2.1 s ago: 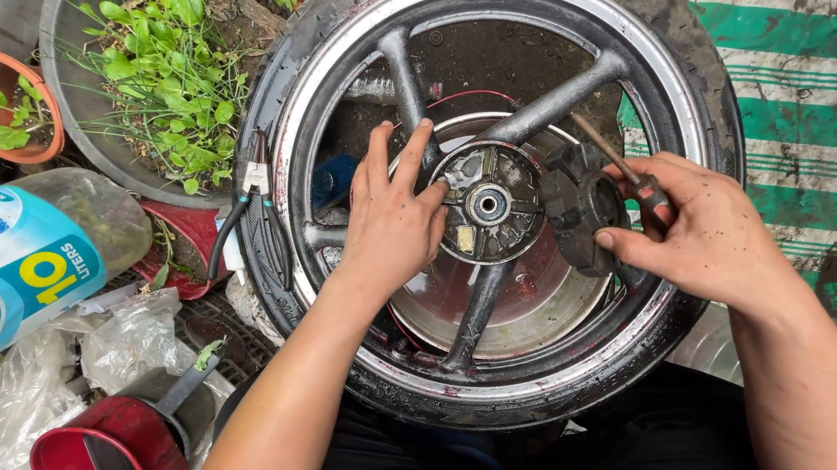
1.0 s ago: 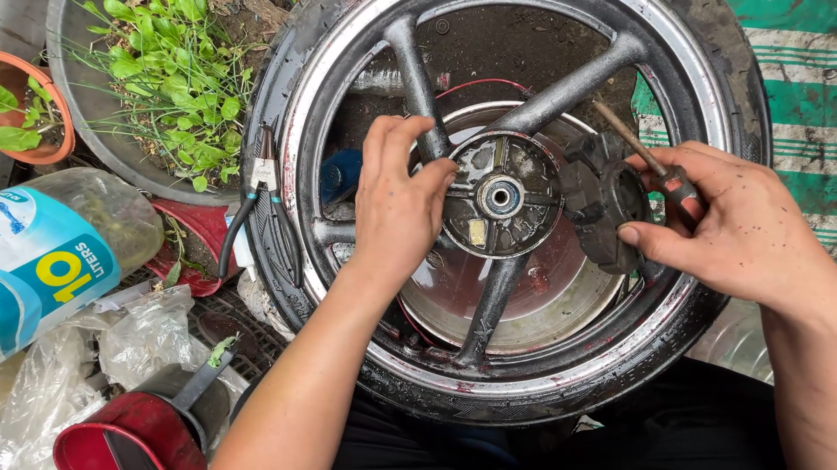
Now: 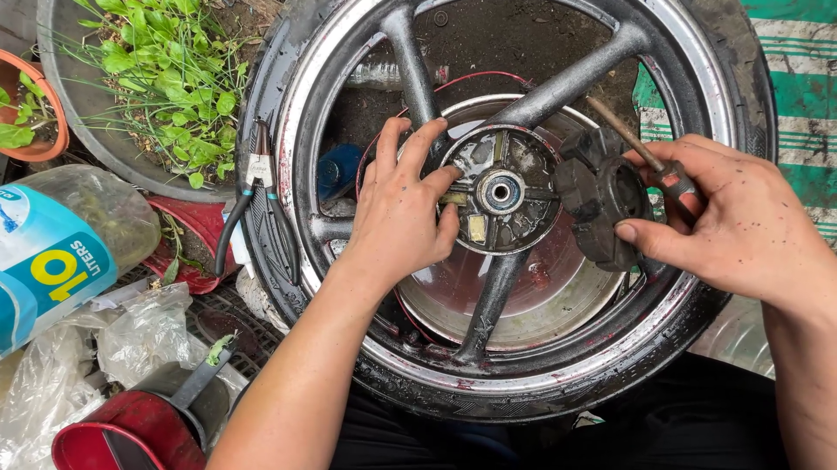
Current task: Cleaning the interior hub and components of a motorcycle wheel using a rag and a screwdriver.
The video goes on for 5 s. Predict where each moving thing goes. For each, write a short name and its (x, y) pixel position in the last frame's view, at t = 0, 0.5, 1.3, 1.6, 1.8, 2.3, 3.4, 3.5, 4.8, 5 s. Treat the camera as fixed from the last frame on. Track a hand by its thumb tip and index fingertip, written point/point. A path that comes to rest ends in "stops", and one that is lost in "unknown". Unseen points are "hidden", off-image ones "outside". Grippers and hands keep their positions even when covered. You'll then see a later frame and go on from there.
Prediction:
black segmented rubber hub damper: (603, 198) (603, 198) (613, 193) (627, 187) (632, 187) (634, 189) (638, 194) (640, 195) stops
screwdriver with reddish handle: (653, 162) (653, 162) (665, 156) (681, 150) stops
left hand: (446, 212)/(450, 177) (446, 205)/(444, 184) (444, 198)/(444, 182) (447, 202)/(449, 171) (453, 211)/(456, 179) (459, 237)/(452, 227) (464, 231)/(450, 220) (462, 232)/(455, 222) (458, 239)/(466, 222) (458, 240)/(467, 227)
right hand: (636, 236)/(636, 167) (635, 235)/(635, 167) (642, 233)/(641, 165) (653, 226)/(657, 157) (653, 224)/(661, 157) (651, 225)/(661, 155) stops

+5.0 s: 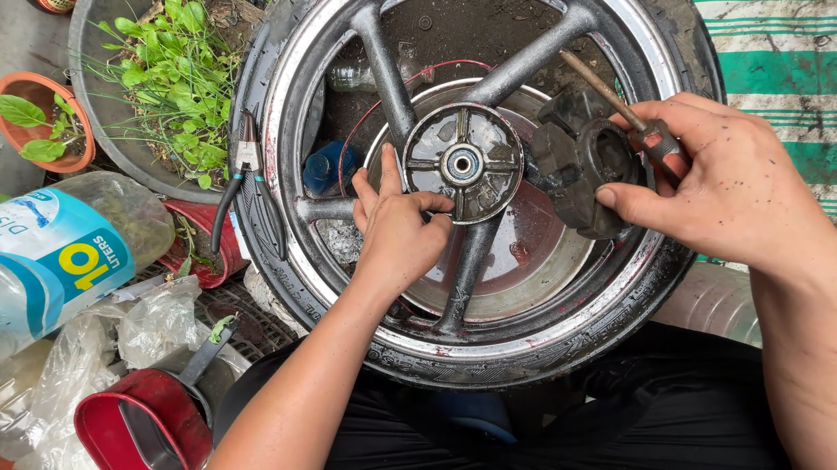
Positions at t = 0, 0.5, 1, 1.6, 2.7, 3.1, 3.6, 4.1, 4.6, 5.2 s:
black segmented rubber hub damper: (588, 161) (625, 137) (647, 135) (717, 174) (682, 220) stops
screwdriver with reddish handle: (637, 121) (668, 101) (699, 82) (756, 125) (783, 165) (785, 101) (757, 129) (742, 134) (734, 159) (734, 159)
left hand: (440, 224)/(450, 212) (369, 179)/(364, 127) (351, 193)/(313, 139) (336, 214)/(293, 162) (341, 216)/(294, 159) (365, 235)/(331, 176) (371, 225)/(344, 174) (377, 220)/(354, 175) (354, 212)/(328, 171) (367, 210)/(352, 178)
right hand: (616, 200)/(620, 130) (644, 176)/(675, 95) (666, 153)/(687, 116) (725, 182)/(775, 175) (808, 206)/(809, 186) (788, 140)/(791, 104) (751, 147)/(754, 116) (754, 129)/(781, 102) (532, 311)/(492, 284) (438, 241)/(437, 233)

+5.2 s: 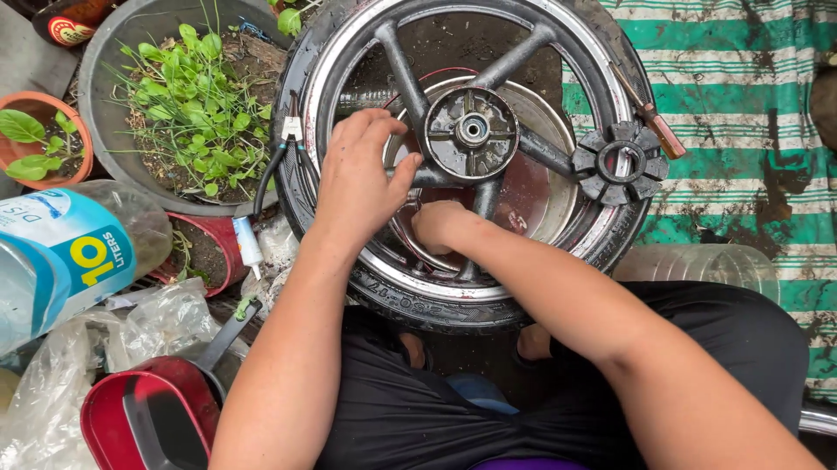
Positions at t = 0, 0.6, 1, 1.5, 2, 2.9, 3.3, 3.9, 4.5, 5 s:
dirty wet brown rag: hidden (455, 227) (442, 187) (437, 165) (443, 187) (434, 201) (438, 192) (475, 224) stops
left hand: (413, 160)/(403, 136) (431, 222)/(429, 197) (419, 195)/(422, 179) (412, 188)/(422, 171) (419, 189)/(424, 173) (400, 185)/(404, 168) (411, 201)/(412, 183) (420, 222)/(420, 216) (455, 185)/(448, 183) (445, 186)/(443, 186)
right hand: (434, 239)/(431, 235) (462, 235)/(443, 195) (444, 225)/(459, 158) (433, 221)/(432, 165) (439, 227)/(447, 173) (440, 222)/(447, 187) (430, 210)/(439, 169) (517, 237)/(527, 230) (512, 224)/(519, 216) (509, 219)/(516, 212)

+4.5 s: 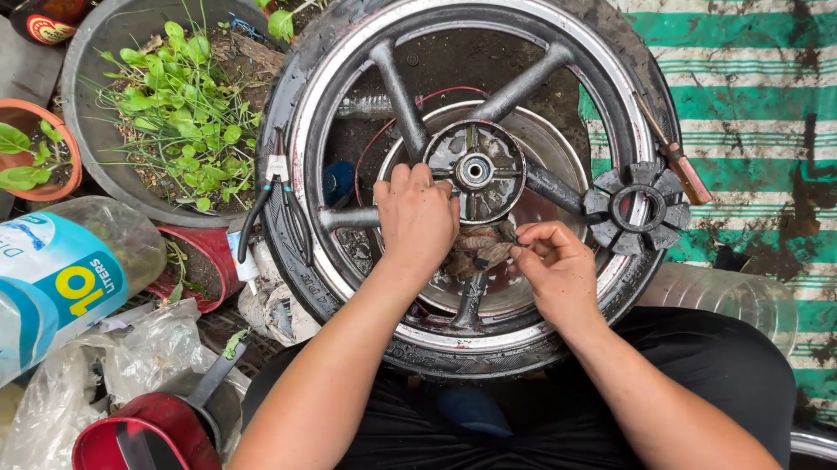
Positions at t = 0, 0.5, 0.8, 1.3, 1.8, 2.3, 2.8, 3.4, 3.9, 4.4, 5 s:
dirty wet brown rag: (479, 248) (474, 246) (473, 244) (500, 232) (487, 243) (485, 241) (484, 243) (487, 244) (483, 247) stops
left hand: (451, 199)/(443, 197) (439, 201)/(438, 201) (404, 251)/(403, 256) (445, 270)/(434, 253) (461, 255)/(453, 262) (460, 257)/(451, 272) (461, 256)/(452, 272) (462, 253)/(451, 271) (458, 255)/(447, 270) (457, 255)/(444, 269) (461, 260)/(450, 272)
right hand: (512, 248)/(520, 240) (510, 242)/(517, 234) (513, 243)/(521, 232) (559, 208)/(575, 203) (507, 244)/(514, 194) (516, 240)/(500, 192) (512, 242)/(506, 196) (512, 239)/(508, 186) (508, 241)/(491, 194) (504, 242)/(490, 202) (502, 245)/(504, 195)

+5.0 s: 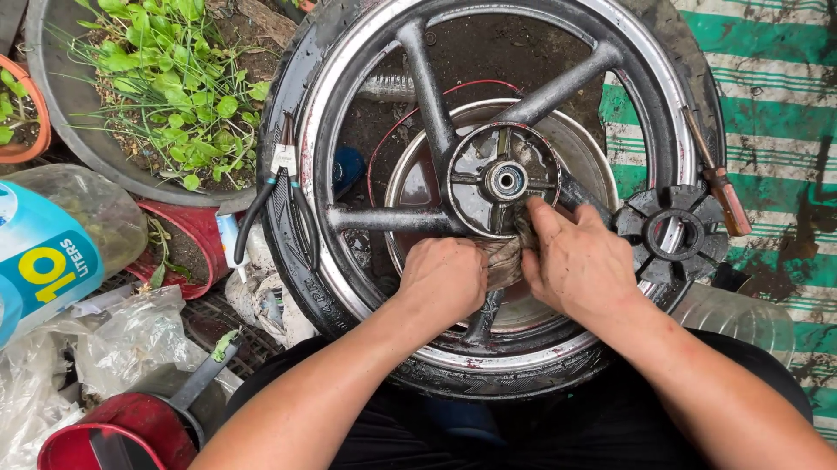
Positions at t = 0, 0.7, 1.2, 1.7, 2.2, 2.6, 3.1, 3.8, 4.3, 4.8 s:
dirty wet brown rag: (505, 256) (468, 275) (483, 291) (402, 258) (420, 163) (415, 185) (415, 188) (398, 202) (400, 179) (410, 206)
left hand: (482, 267)/(468, 278) (465, 311)/(448, 279) (442, 282)/(448, 281) (354, 236)/(373, 200) (427, 110)/(426, 8) (451, 141)/(469, 101) (447, 137)/(456, 95) (448, 124)/(454, 117) (422, 122)/(434, 101) (436, 131)/(438, 114)
right hand: (526, 252)/(532, 198) (490, 298)/(480, 247) (538, 306)/(498, 235) (475, 301)/(456, 246) (479, 346)/(454, 311) (495, 358)/(471, 321) (500, 350)/(474, 318) (510, 347)/(483, 313) (512, 347)/(482, 310) (512, 347)/(487, 318)

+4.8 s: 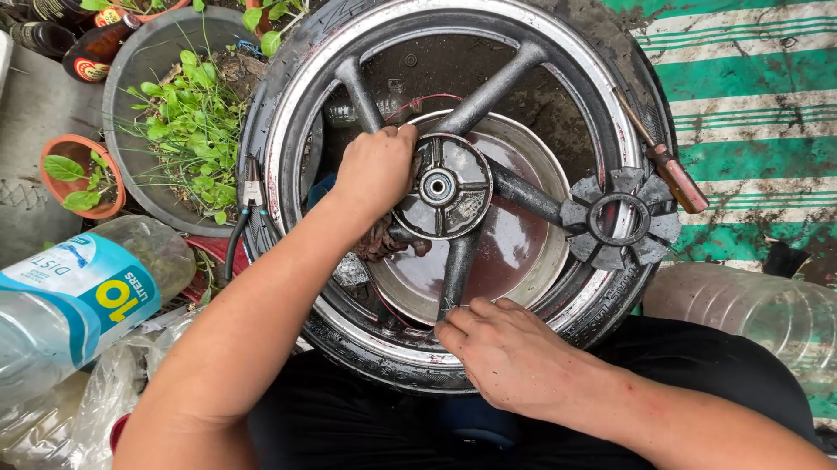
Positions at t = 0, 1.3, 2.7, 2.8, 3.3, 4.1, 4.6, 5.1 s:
dirty wet brown rag: (385, 228) (370, 193) (361, 289) (367, 294) (401, 261) (398, 265) (445, 276) (498, 240)
left hand: (400, 157)/(399, 142) (384, 141)/(393, 109) (315, 291)/(329, 279) (335, 283)/(352, 264) (392, 233)/(400, 203) (400, 243)/(400, 235) (462, 301)/(484, 276) (497, 305)/(487, 269)
right hand: (470, 357)/(445, 331) (478, 356)/(462, 340) (497, 325)/(495, 314) (501, 321)/(502, 308) (482, 328)/(482, 312) (499, 329)/(502, 310) (479, 300)/(490, 284) (544, 230)/(529, 182)

